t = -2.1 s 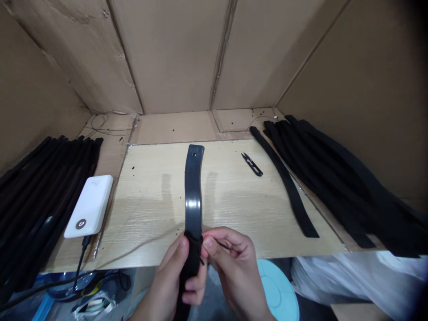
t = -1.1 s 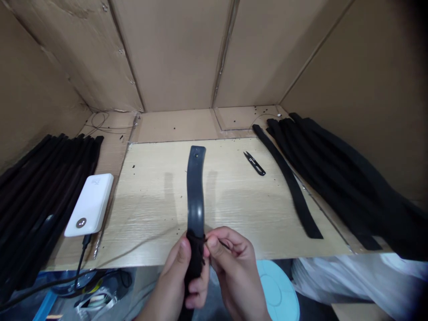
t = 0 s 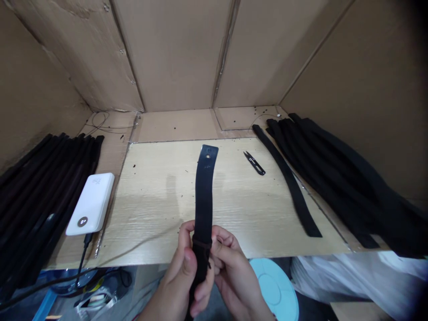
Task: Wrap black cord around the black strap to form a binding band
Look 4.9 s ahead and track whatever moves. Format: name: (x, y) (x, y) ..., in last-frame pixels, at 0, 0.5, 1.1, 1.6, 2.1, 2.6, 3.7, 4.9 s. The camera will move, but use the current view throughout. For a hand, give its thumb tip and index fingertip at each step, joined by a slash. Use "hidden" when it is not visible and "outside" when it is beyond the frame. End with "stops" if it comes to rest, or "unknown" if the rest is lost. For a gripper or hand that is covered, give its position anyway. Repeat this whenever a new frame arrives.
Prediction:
curved black strap with end hole: (203, 229) (201, 233) (200, 231) (197, 228) (195, 227) (197, 224) (190, 227) (197, 228)
thin black cord: (208, 244) (206, 248) (203, 239) (202, 236) (202, 233) (204, 235) (198, 236) (205, 232)
left hand: (187, 246)/(206, 227) (184, 232)/(222, 233) (200, 236)/(198, 231) (190, 234)/(186, 227) (184, 235)/(180, 243) (180, 229)/(189, 216) (179, 229)/(204, 219) (195, 230)/(203, 239)
right hand: (206, 235)/(208, 243) (199, 244)/(193, 234) (203, 232)/(202, 237) (202, 235)/(194, 238) (203, 233)/(190, 233) (201, 234)/(190, 216) (197, 232)/(200, 239) (205, 233)/(204, 236)

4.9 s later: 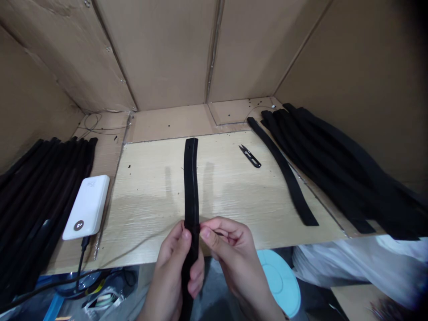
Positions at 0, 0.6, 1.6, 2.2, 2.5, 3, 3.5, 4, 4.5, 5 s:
left hand: (189, 226)/(199, 235) (182, 230)/(196, 260) (183, 226)/(189, 262) (180, 223)/(196, 258) (178, 227)/(193, 267) (194, 227)/(207, 242) (179, 230)/(194, 215) (197, 232)/(208, 235) (197, 232)/(203, 239) (195, 232)/(192, 235)
right hand: (199, 229)/(198, 232) (189, 235)/(191, 224) (190, 227)/(200, 233) (193, 231)/(191, 230) (196, 239)/(188, 230) (191, 243)/(186, 221) (194, 231)/(194, 226) (197, 226)/(196, 221) (201, 230)/(200, 230) (201, 227)/(207, 234)

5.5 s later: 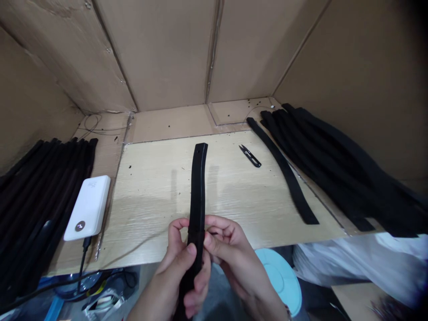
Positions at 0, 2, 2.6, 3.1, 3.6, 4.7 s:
curved black strap with end hole: (197, 228) (199, 222) (190, 220) (190, 222) (193, 225) (199, 231)
thin black cord: (202, 236) (202, 229) (195, 227) (197, 227) (198, 229) (202, 238)
left hand: (196, 237)/(195, 230) (195, 228)/(200, 220) (188, 228)/(199, 239) (186, 230)/(206, 255) (189, 229)/(209, 243) (193, 240)/(206, 239)
right hand: (199, 236)/(193, 224) (193, 239)/(187, 217) (196, 227)/(199, 236) (202, 224)/(204, 233) (205, 227)/(206, 236) (195, 240)/(185, 233)

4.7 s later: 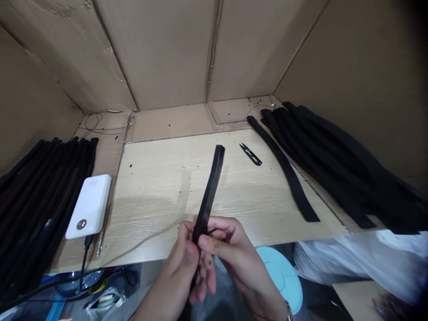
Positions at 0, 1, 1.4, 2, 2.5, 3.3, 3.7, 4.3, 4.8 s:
curved black strap with end hole: (200, 228) (195, 220) (195, 220) (195, 218) (198, 219) (195, 220) stops
thin black cord: (203, 235) (199, 227) (199, 227) (198, 227) (202, 226) (203, 231) (206, 235) (202, 234) (201, 230)
left hand: (194, 237)/(207, 236) (187, 225)/(195, 235) (191, 225)/(202, 231) (187, 228)/(203, 245) (192, 223)/(211, 230) (182, 217)/(204, 235) (189, 218)/(198, 242) (182, 220)/(202, 244) (186, 221)/(217, 257)
right hand: (196, 237)/(186, 230) (198, 230)/(194, 249) (198, 230)/(195, 239) (200, 231)/(188, 221) (199, 233)/(194, 225) (201, 224)/(206, 239) (206, 231)/(210, 240) (202, 230)/(205, 242) (187, 235)/(199, 223)

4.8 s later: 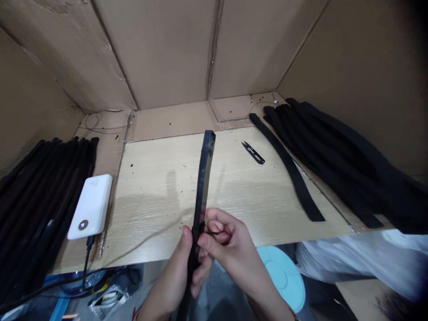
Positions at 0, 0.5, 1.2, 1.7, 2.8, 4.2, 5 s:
left hand: (189, 222)/(220, 259) (195, 224)/(201, 234) (189, 224)/(199, 224) (194, 231)/(199, 231) (186, 227)/(196, 225) (184, 224)/(211, 236) (190, 223)/(192, 225)
right hand: (190, 237)/(202, 224) (200, 229)/(205, 237) (199, 233)/(202, 231) (203, 245)/(201, 222) (203, 228)/(203, 230) (200, 240)/(206, 254) (206, 237)/(205, 254)

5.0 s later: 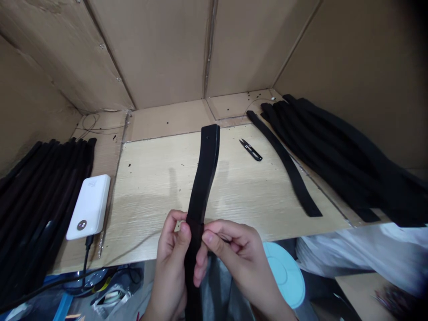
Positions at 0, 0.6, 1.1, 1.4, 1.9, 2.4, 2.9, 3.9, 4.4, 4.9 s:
curved black strap with end hole: (195, 219) (203, 218) (191, 221) (192, 221) (195, 224) (197, 224) (196, 223) (203, 226) (198, 222) (198, 222)
left hand: (187, 220)/(189, 222) (194, 219)/(209, 212) (181, 218)/(199, 205) (181, 217)/(201, 205) (182, 219)/(207, 208) (205, 227)/(204, 230) (200, 234)/(195, 218) (203, 229)/(205, 214) (193, 229)/(198, 212) (191, 220)/(199, 208)
right hand: (201, 233)/(200, 250) (199, 250)/(202, 237) (199, 227)/(198, 247) (201, 226)/(196, 234) (201, 227)/(201, 228) (208, 220)/(204, 227) (202, 227)/(201, 224) (200, 237)/(188, 232) (203, 225)/(196, 238) (199, 227)/(200, 247)

